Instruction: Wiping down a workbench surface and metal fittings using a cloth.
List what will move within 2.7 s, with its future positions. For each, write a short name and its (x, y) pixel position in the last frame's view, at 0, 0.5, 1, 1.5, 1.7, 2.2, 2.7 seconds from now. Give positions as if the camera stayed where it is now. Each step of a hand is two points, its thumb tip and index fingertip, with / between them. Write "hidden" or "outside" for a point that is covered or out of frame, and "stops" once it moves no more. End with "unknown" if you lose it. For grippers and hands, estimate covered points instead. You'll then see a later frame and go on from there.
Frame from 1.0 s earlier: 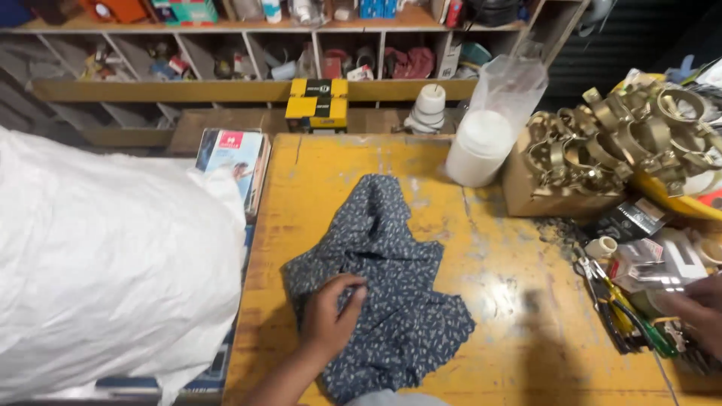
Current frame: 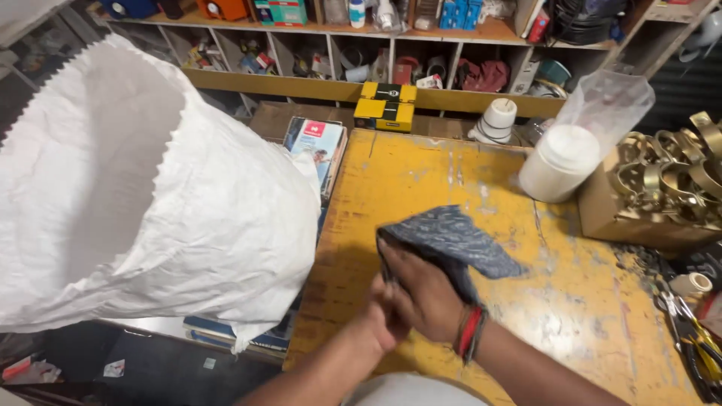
dark blue patterned cloth: (451, 242) (496, 305) (442, 284) (435, 337) (468, 295) (483, 290) (460, 292)
chrome tap fitting: hidden (392, 258) (412, 259) (419, 273) (421, 276) (425, 286) (414, 255)
left hand: (391, 260)/(419, 256) (373, 226)/(389, 224) (400, 235)/(426, 247) (406, 242)/(422, 255) (433, 264)/(433, 261) (424, 245)/(428, 261) (391, 213)/(426, 219)
right hand: (388, 294)/(385, 244) (517, 280)/(498, 265) (443, 326)/(421, 292) (459, 325)/(441, 296) (485, 265)/(468, 240) (490, 243)/(472, 242) (464, 264)/(453, 238)

